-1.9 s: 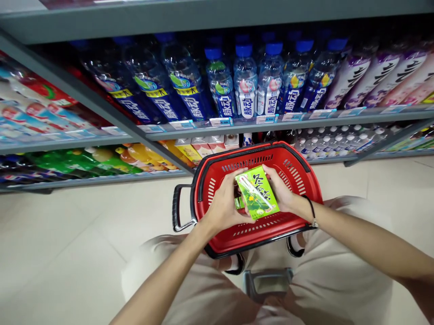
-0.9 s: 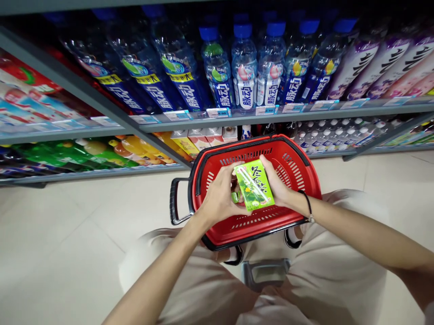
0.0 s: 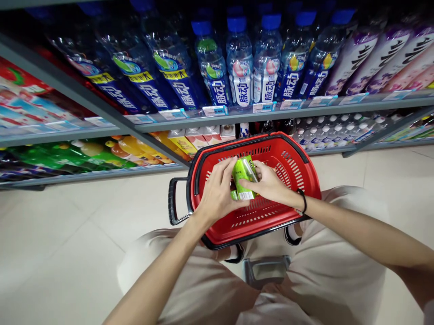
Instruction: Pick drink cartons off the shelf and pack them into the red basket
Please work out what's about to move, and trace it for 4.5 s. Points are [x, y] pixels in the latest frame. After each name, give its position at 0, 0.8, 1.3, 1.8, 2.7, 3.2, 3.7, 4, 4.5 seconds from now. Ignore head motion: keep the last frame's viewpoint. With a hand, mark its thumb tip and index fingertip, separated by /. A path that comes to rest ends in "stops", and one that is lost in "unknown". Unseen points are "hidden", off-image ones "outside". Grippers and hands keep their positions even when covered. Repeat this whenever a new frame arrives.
green drink carton: [245, 178] [244, 176] [232, 180] [230, 174] [227, 165] [229, 165] [224, 163] [223, 165] [229, 174]
left hand: [251, 197]/[238, 158] [250, 193]/[238, 156] [238, 187]/[228, 160] [231, 177]/[215, 157] [224, 167]/[223, 159] [219, 166]/[215, 153] [217, 166]/[214, 153] [218, 167]/[213, 153] [221, 171]/[223, 162]
right hand: [238, 182]/[243, 168] [238, 184]/[243, 170] [236, 195]/[235, 169] [235, 192]/[235, 172] [241, 173]/[239, 163] [243, 172]/[233, 156] [242, 173]/[233, 158] [241, 173]/[232, 163] [240, 165]/[238, 167]

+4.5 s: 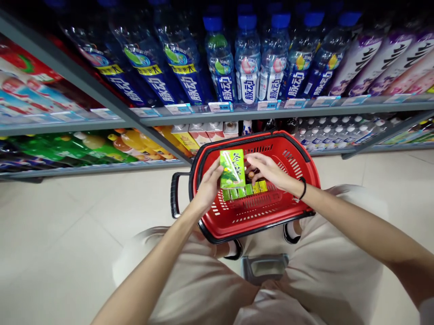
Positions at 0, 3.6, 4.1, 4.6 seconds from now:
green drink carton: [233, 169] [264, 186] stops
left hand: [225, 165]/[226, 157] [217, 186]/[220, 191] unknown

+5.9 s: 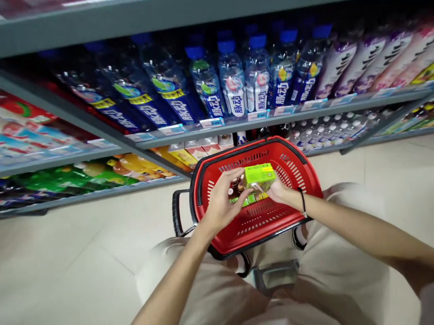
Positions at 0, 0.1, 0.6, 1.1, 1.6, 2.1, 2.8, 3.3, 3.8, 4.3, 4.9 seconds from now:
green drink carton: [260, 176] [260, 177] [262, 185] [247, 176] [248, 178] [239, 170] [236, 174] [237, 177] [235, 172] [238, 167] [260, 196]
left hand: [249, 189]/[245, 171] [248, 190]/[245, 172] [246, 191]/[251, 175] [237, 175]/[232, 166] [237, 173]/[236, 168] [225, 167]/[230, 161] [228, 173]/[232, 171] [229, 165]/[244, 169] [236, 171]/[238, 171] [228, 167]/[230, 170] [258, 209]/[254, 189]
right hand: [257, 160]/[244, 172] [257, 160]/[248, 171] [260, 166]/[254, 175] [252, 166]/[241, 180] [254, 173]/[243, 194] [255, 177]/[240, 174] [244, 190]/[245, 166] [248, 181]/[242, 174] [250, 177]/[246, 168] [256, 171]/[245, 170] [261, 207]/[250, 187]

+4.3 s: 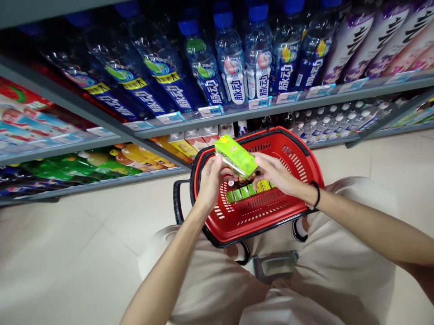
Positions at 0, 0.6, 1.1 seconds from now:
green drink carton: [236, 156] [259, 187] [282, 176]
left hand: [224, 155]/[228, 160] [257, 200]/[253, 180] [237, 211]/[233, 205]
right hand: [254, 160]/[243, 159] [260, 198]/[249, 178] [289, 182]/[280, 169]

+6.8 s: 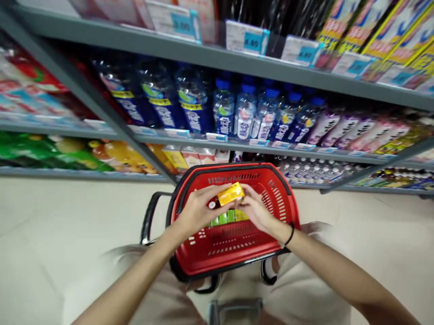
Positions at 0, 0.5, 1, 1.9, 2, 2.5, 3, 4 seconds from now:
yellow-orange drink carton: [231, 194] [228, 202] [224, 199] [226, 185] [225, 186] [223, 195] [223, 198] [232, 189]
left hand: [232, 203]/[231, 186] [227, 212]/[231, 192] [222, 201]/[217, 184] [226, 195]/[220, 169] [228, 199]/[221, 170] [230, 212]/[224, 174] [228, 201]/[223, 184] [228, 197]/[228, 182]
right hand: [240, 202]/[237, 187] [230, 208]/[232, 191] [234, 197]/[229, 199] [239, 194]/[235, 182] [238, 197]/[238, 180] [237, 209]/[235, 193] [234, 212]/[233, 196] [247, 187]/[240, 186]

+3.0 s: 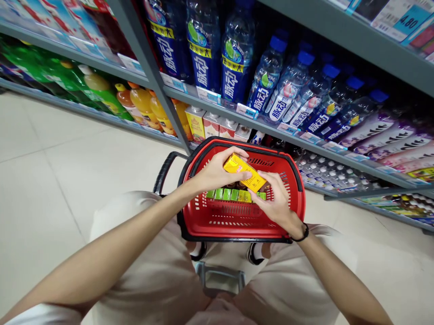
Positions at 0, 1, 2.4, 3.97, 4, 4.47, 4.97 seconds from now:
yellow-orange drink carton: [245, 173] [255, 168] [257, 171] [257, 181] [257, 181] [259, 189] [254, 179]
left hand: [251, 177]/[247, 160] [253, 174]/[252, 159] [256, 175]/[245, 165] [255, 187]/[251, 163] [255, 187]/[252, 164] [256, 208]/[256, 186] [256, 194]/[249, 176]
right hand: [252, 191]/[257, 174] [271, 170]/[263, 168] [258, 183]/[248, 177] [264, 170]/[248, 172] [265, 170]/[248, 172] [267, 170]/[255, 183] [262, 173]/[251, 174]

